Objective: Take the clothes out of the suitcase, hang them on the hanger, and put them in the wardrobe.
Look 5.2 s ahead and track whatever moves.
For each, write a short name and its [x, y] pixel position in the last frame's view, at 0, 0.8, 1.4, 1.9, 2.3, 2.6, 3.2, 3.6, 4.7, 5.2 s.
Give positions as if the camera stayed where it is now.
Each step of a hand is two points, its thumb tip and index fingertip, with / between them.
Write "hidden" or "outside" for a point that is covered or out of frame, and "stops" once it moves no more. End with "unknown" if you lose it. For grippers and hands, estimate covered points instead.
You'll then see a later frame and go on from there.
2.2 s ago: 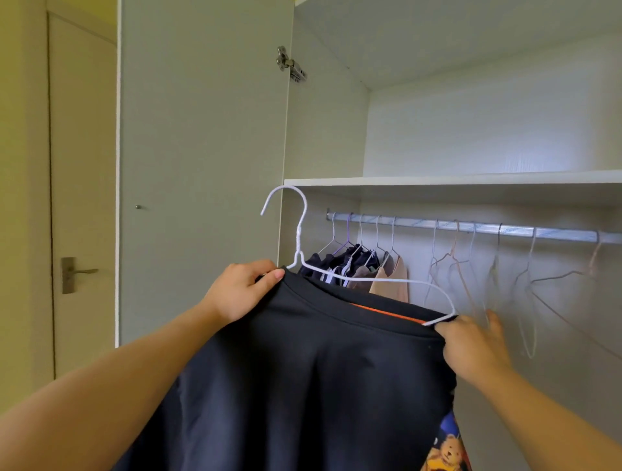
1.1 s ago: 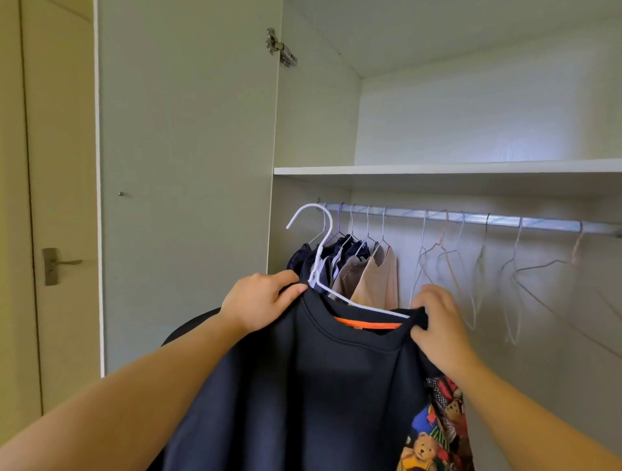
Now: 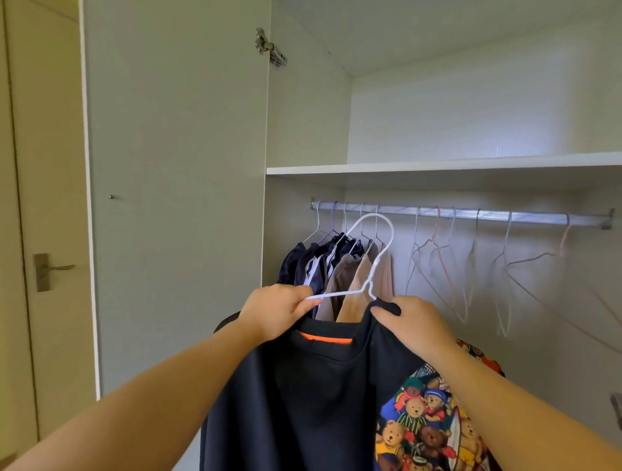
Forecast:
black sweatshirt with teddy bear print sleeves: [335, 403] [372, 428] [435, 452] [375, 380] [380, 322] [382, 295] [380, 286] [364, 293] [366, 342] [360, 356]
white wire hanger: [369, 284] [417, 325] [407, 337] [381, 294] [385, 253] [386, 234] [381, 233] [378, 236] [389, 241] [389, 241]
left hand: [318, 293]/[302, 304] [343, 329]/[338, 331] [327, 307]/[325, 313] [337, 288]/[335, 296] [362, 257]/[366, 258] [363, 264]/[365, 262] [357, 251]/[362, 252] [357, 256]/[364, 250] [337, 315]/[340, 313] outside/[221, 470]
right hand: [371, 303]/[392, 324] [416, 347]/[445, 366] [415, 361]/[415, 365] [376, 309]/[371, 311] unknown

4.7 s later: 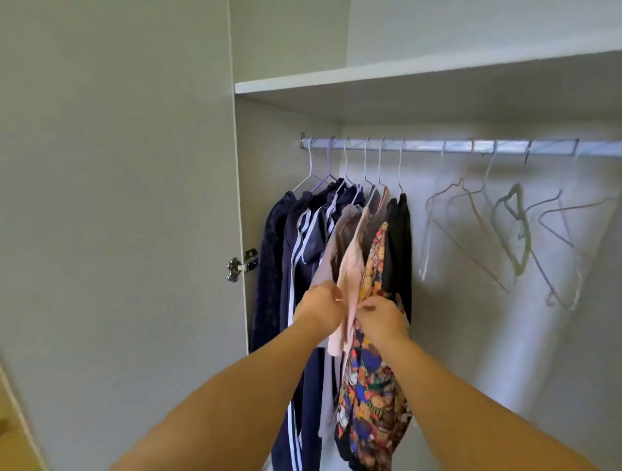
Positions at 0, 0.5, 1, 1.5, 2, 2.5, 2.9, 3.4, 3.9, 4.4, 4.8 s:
black sweatshirt with teddy bear print sleeves: [377, 335] [371, 361] stops
left hand: [335, 297]/[338, 292] outside outside outside outside outside outside outside outside outside outside
right hand: [360, 308]/[353, 308] outside outside outside outside outside outside outside outside outside outside

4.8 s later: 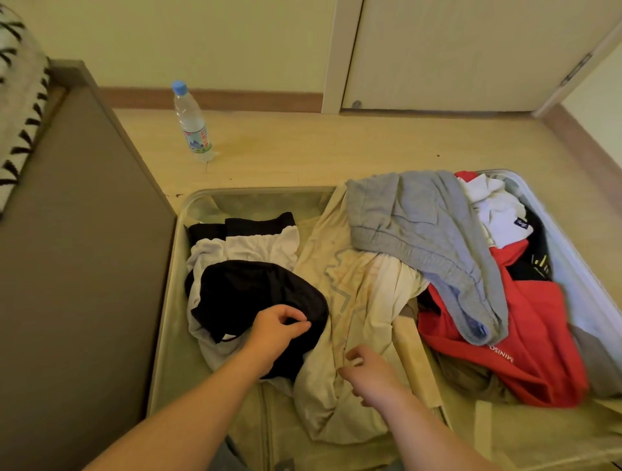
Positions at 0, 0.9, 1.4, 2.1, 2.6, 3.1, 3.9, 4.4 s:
navy and white zip jacket: [255, 306] [280, 327] hidden hidden hidden hidden hidden hidden
left hand: [309, 324]/[306, 320] [259, 236]/[280, 239] unknown
right hand: [338, 365]/[340, 350] [357, 318]/[366, 290] unknown

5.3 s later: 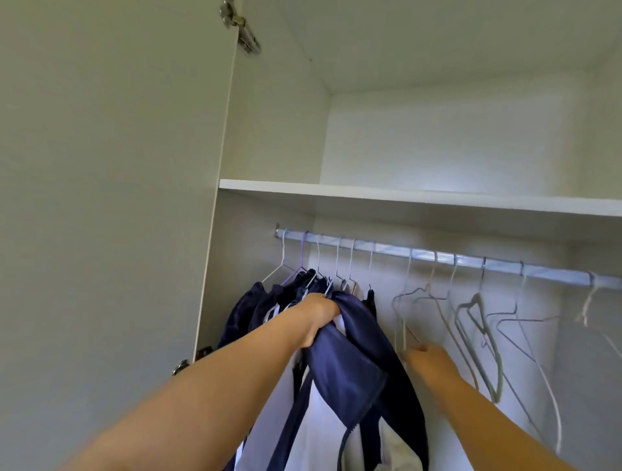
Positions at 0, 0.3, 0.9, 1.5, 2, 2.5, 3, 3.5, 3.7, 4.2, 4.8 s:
navy and white zip jacket: [350, 393] [357, 376] [334, 375] outside outside outside outside outside outside outside outside
white wire hanger: [405, 291] [403, 288] [385, 269] [415, 300] [387, 342] [440, 384] [555, 425] [565, 436] [538, 457] outside [254, 421]
left hand: [333, 311]/[343, 311] [348, 312]/[356, 310] [325, 315]/[333, 312] [321, 348]/[337, 337] [341, 358]/[351, 300] [375, 392]/[396, 372] [329, 335]/[324, 334] [310, 314]/[321, 328] [299, 313]/[294, 320] [174, 351]/[177, 353] [50, 335]/[42, 344]
right hand: [404, 359]/[402, 364] [397, 349]/[399, 348] [393, 313]/[387, 316] [448, 412]/[459, 444] outside [409, 382]/[441, 437] [531, 392]/[525, 426] [540, 400]/[530, 438] [505, 417]/outside [412, 444]/outside [253, 387]/[242, 437]

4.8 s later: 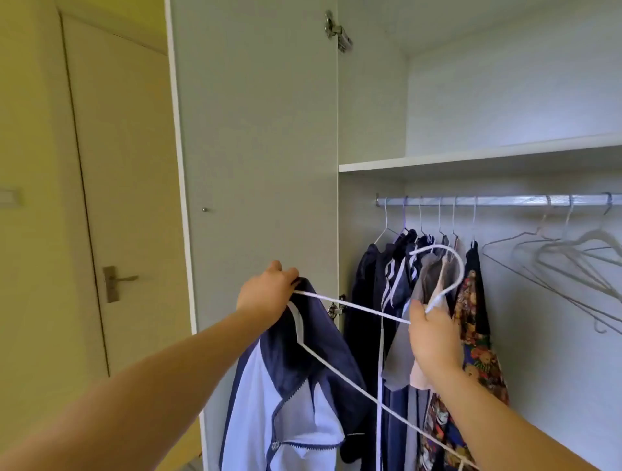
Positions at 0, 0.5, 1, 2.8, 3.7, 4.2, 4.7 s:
navy and white zip jacket: [287, 393] [294, 406] [366, 432] [359, 402] [336, 423] [334, 435] [346, 438]
white wire hanger: [426, 313] [411, 321] [434, 326] [321, 262] [267, 280] [257, 302] [267, 296]
left hand: [295, 273]/[287, 280] [286, 275]/[286, 291] [429, 325]/[411, 319] [291, 294]/[285, 301] [284, 275]/[278, 295] [263, 298]/[253, 325] [281, 289]/[266, 321]
right hand: [418, 297]/[417, 324] [407, 304]/[400, 337] [421, 320]/[412, 323] [459, 336]/[437, 334] [417, 374]/[403, 352] [432, 348]/[424, 342] [445, 345]/[443, 344]

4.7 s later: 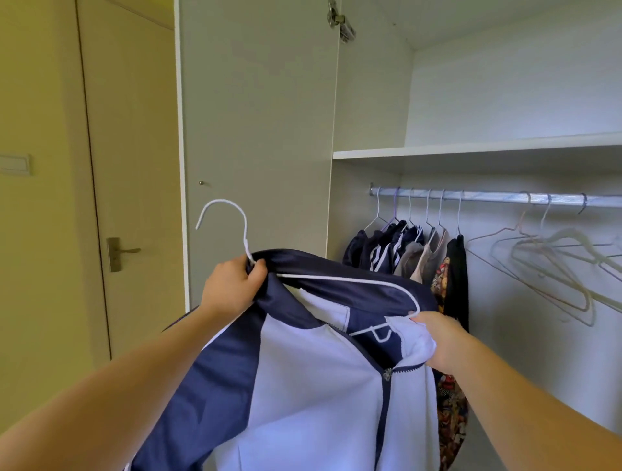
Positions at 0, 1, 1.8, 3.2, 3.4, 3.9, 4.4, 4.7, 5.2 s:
black sweatshirt with teddy bear print sleeves: [452, 384] [452, 384] [452, 384] [452, 384] [446, 313] [440, 287] [437, 269] [434, 273] [430, 284]
white wire hanger: [459, 229] [459, 229] [459, 229] [459, 229] [459, 229] [454, 218] [457, 209] stops
navy and white zip jacket: [311, 384] [338, 398] [365, 395] [531, 415] [525, 378] [495, 307] [481, 268] [471, 274] [456, 281]
white wire hanger: [252, 259] [322, 279] [380, 294] [533, 327] [510, 296] [487, 235] [482, 195] [477, 201] [469, 204]
left hand: [264, 255]/[250, 281] [330, 277]/[328, 278] [355, 275]/[357, 288] [444, 295]/[446, 302] [451, 278]/[454, 276] [455, 273]/[454, 265] [452, 247]/[457, 243] [454, 246]/[461, 244] [445, 249]/[447, 239]
right hand: [409, 317]/[409, 318] [376, 297]/[387, 322] [402, 293]/[417, 322] [556, 358]/[557, 360] [531, 323]/[529, 327] [497, 275]/[496, 272] [492, 231]/[488, 222] [484, 241]/[480, 230] [459, 265]/[462, 259]

